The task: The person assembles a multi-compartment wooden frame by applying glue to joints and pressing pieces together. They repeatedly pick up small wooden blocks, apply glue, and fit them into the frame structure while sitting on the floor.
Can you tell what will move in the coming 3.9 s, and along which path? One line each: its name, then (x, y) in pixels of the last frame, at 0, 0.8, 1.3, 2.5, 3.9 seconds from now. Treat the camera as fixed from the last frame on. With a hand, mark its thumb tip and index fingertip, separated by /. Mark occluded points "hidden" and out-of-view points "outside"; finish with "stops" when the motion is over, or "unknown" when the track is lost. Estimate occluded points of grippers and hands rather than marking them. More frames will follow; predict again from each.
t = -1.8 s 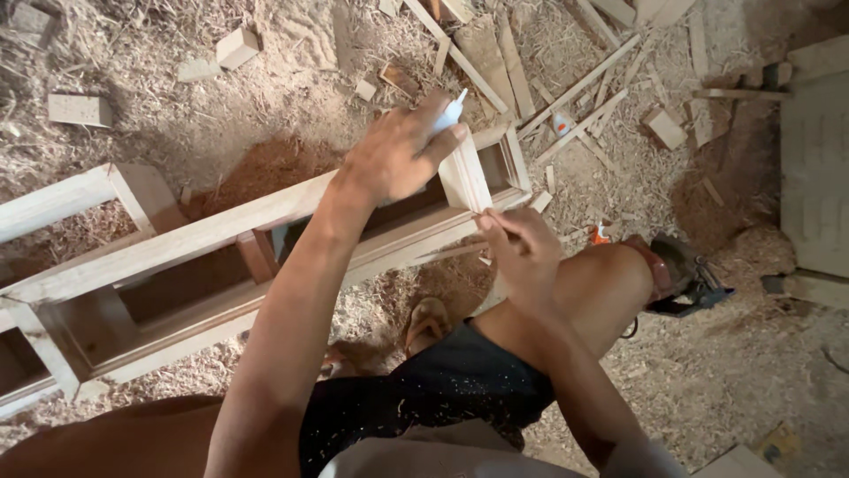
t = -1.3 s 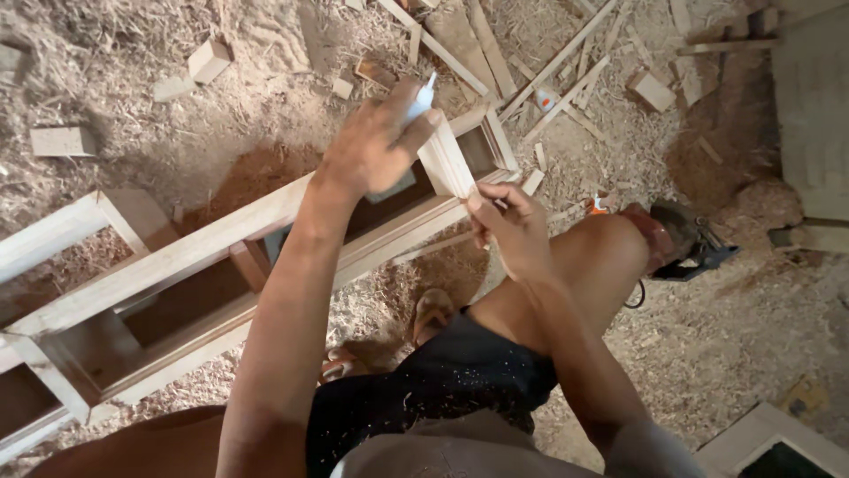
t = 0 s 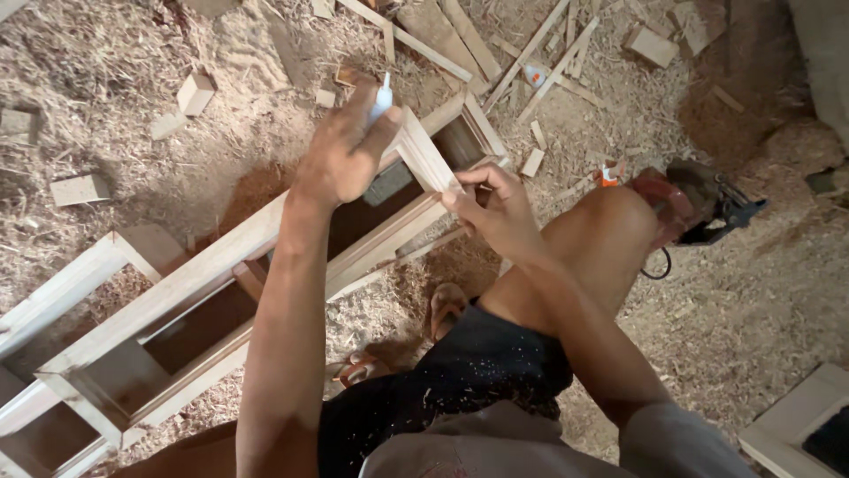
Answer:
small white glue bottle: (382, 101) (379, 100) (376, 93) (371, 84) (403, 55)
left hand: (393, 106)/(382, 101) (394, 106)/(383, 90) (388, 98)/(371, 81) (375, 85)/(344, 61) (353, 89)/(333, 38)
right hand: (459, 193)/(456, 187) (452, 188)/(452, 184) (451, 157)/(449, 153) (429, 136)/(424, 110) (404, 81)/(390, 64)

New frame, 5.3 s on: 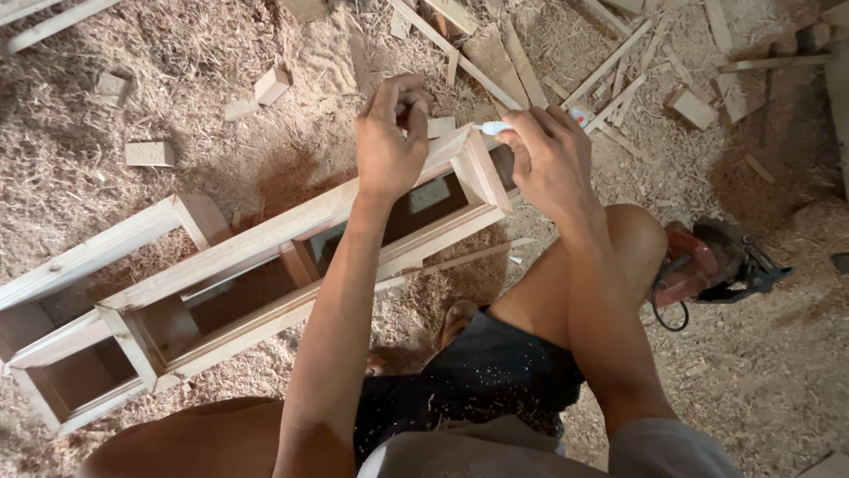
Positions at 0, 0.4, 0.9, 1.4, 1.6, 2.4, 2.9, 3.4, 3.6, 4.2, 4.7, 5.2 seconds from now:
small white glue bottle: (496, 127) (497, 126) (497, 129) (494, 133) (497, 128) (530, 216) (528, 216) (536, 217) (536, 216) (582, 180) (625, 140) (630, 150)
rectangular wooden box frame: (302, 259) (302, 259) (302, 259) (302, 259) (302, 259) (302, 259) (302, 259) (302, 259) (302, 259) (302, 259) (319, 251) (341, 236)
left hand: (413, 108)/(419, 81) (419, 107)/(422, 83) (418, 109)/(422, 87) (419, 109)/(421, 87) (418, 108)/(421, 84) (424, 114)/(426, 88) (417, 116)/(423, 91) (418, 116)/(423, 90) (418, 117)/(423, 89) (418, 116)/(425, 91) (391, 282)/(364, 254) (391, 268)/(356, 242)
right hand: (511, 132)/(503, 122) (510, 130)/(506, 123) (509, 130)/(505, 125) (508, 132)/(505, 130) (510, 131)/(507, 127) (550, 219)/(545, 208) (547, 217)/(543, 209) (555, 220)/(551, 210) (557, 217)/(552, 207) (601, 180)/(581, 171) (620, 180)/(621, 154) (633, 160)/(626, 154)

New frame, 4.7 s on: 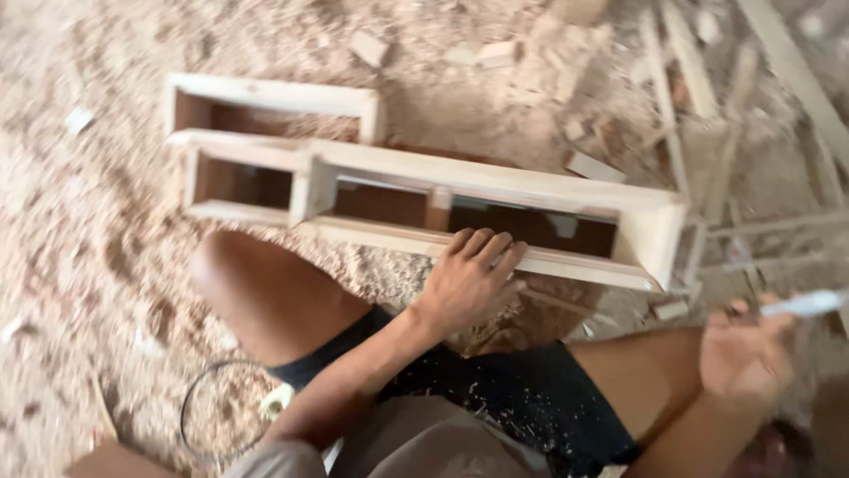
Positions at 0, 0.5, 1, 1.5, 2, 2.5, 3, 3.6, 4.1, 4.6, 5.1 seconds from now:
small white glue bottle: (804, 305) (796, 316) (785, 324) (776, 325) (784, 324) (805, 311) (825, 315) (796, 307) (787, 290) (786, 265) (711, 204)
rectangular wooden box frame: (484, 216) (490, 215) (473, 216) (486, 206) (465, 151) (564, 156) (559, 125) (503, 154) (496, 159) (265, 92) (223, 151)
left hand: (523, 281)/(518, 244) (512, 268)/(498, 228) (501, 266)/(483, 234) (524, 253)/(486, 229) (507, 154)/(435, 166) (565, 92)/(518, 137) (514, 59)/(537, 83) (455, 85)/(470, 117) (461, 96)/(471, 121) (326, 89)/(267, 73) (279, 149)/(241, 147)
right hand: (771, 336)/(788, 314) (792, 327)/(788, 317) (778, 334)/(782, 325) (771, 336)/(776, 323) (775, 330)/(781, 320) (756, 323)/(800, 303) (818, 317)/(815, 305) (796, 317)/(794, 301) (784, 298)/(781, 283) (779, 274)/(775, 265) (706, 214)/(703, 203)

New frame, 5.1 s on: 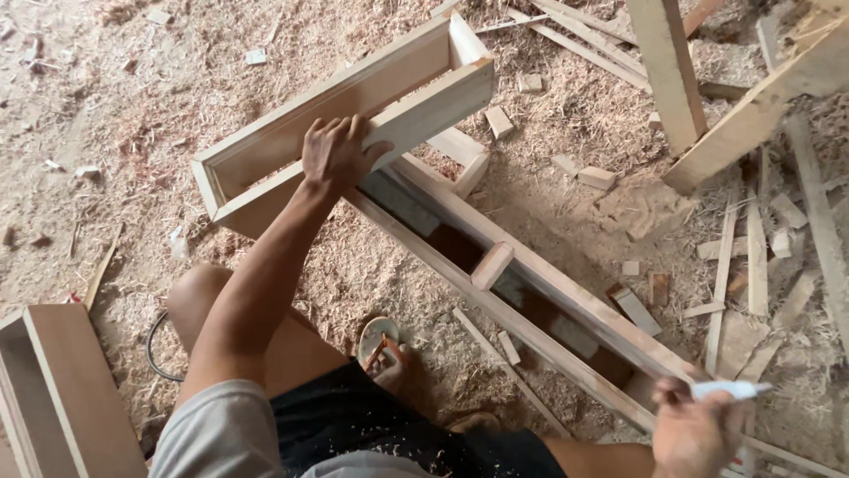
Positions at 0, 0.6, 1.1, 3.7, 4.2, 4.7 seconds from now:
small white glue bottle: (727, 390) (558, 269) (522, 272) hidden hidden hidden
rectangular wooden box frame: (348, 126) (342, 127) (346, 103) (371, 91) stops
rectangular wooden box frame: hidden hidden hidden (35, 408) (47, 338) (332, 134)
left hand: (392, 147)/(364, 130) (334, 182)/(325, 175) (350, 123)/(361, 107) (74, 410)/(46, 422) (27, 352)/(12, 362) (349, 179)/(319, 161)
right hand: (718, 397)/(718, 387) (550, 265)/(550, 255) (515, 269)/(525, 258) unknown

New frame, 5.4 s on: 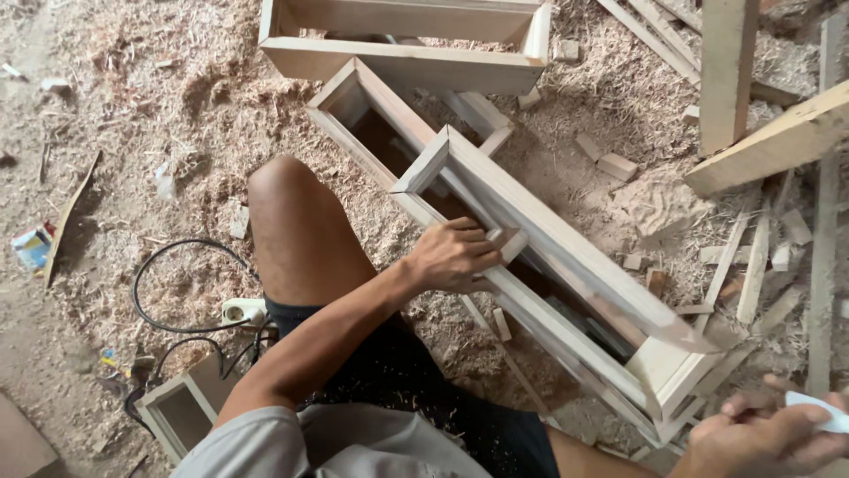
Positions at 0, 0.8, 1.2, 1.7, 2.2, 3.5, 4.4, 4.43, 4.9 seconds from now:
small white glue bottle: (819, 413) (838, 469) outside outside outside outside outside outside (839, 477)
rectangular wooden box frame: (550, 272) (531, 281) (548, 208) (609, 87) (616, 78) (635, 96) (621, 79) (621, 80) (646, 36)
left hand: (498, 291)/(493, 256) (504, 281)/(511, 295) (535, 239)/(549, 237) (576, 117)/(600, 122) (573, 105)/(594, 110) (609, 119)/(620, 119) (605, 118)/(619, 121) (606, 118)/(619, 122) (594, 81)/(600, 88)
right hand: (819, 415)/(814, 400) (831, 465)/(836, 454) outside outside outside outside outside outside outside

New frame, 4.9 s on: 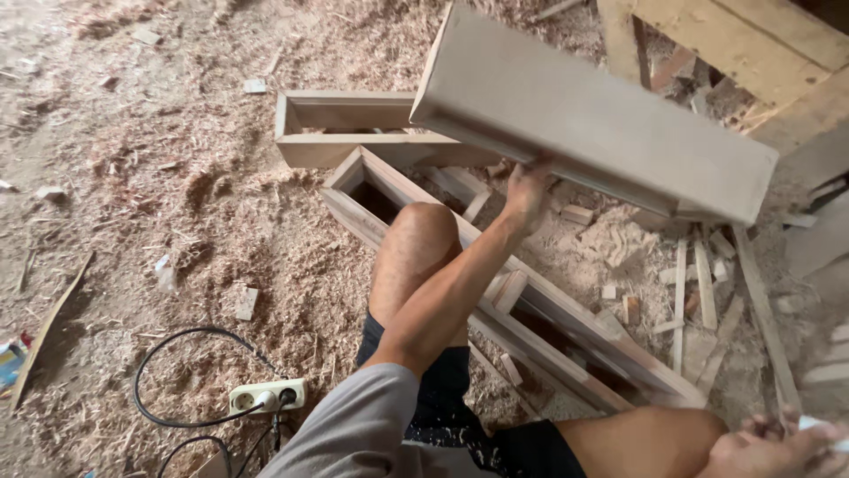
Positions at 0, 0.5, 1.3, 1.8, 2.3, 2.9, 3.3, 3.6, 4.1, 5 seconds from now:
small white glue bottle: (823, 432) (795, 402) (754, 356) (758, 322) (838, 389) (824, 417) (815, 398) (805, 380) (807, 398) (809, 388)
rectangular wooden box frame: (590, 119) (556, 196) (588, 221) (577, 177) (550, 187) (550, 180) (575, 141) (561, 124) (541, 134) (614, 152)
left hand: (562, 151)/(564, 156) (553, 156)/(570, 140) (551, 178)/(593, 187) (501, 141)/(544, 153) (514, 151)/(533, 172) (507, 148)/(519, 163) (538, 113)/(550, 128) (537, 92)/(545, 108) (521, 109)/(521, 129) (541, 136)/(558, 149)
right hand: (829, 422)/(836, 415) (798, 342)/(808, 337) (751, 355)/(746, 339) (755, 321)/(752, 305) (831, 383)/(843, 370) (828, 410)/(826, 398) (823, 392)/(822, 378) (813, 374)/(813, 359) (813, 395)/(811, 379) (809, 397)/(810, 383)

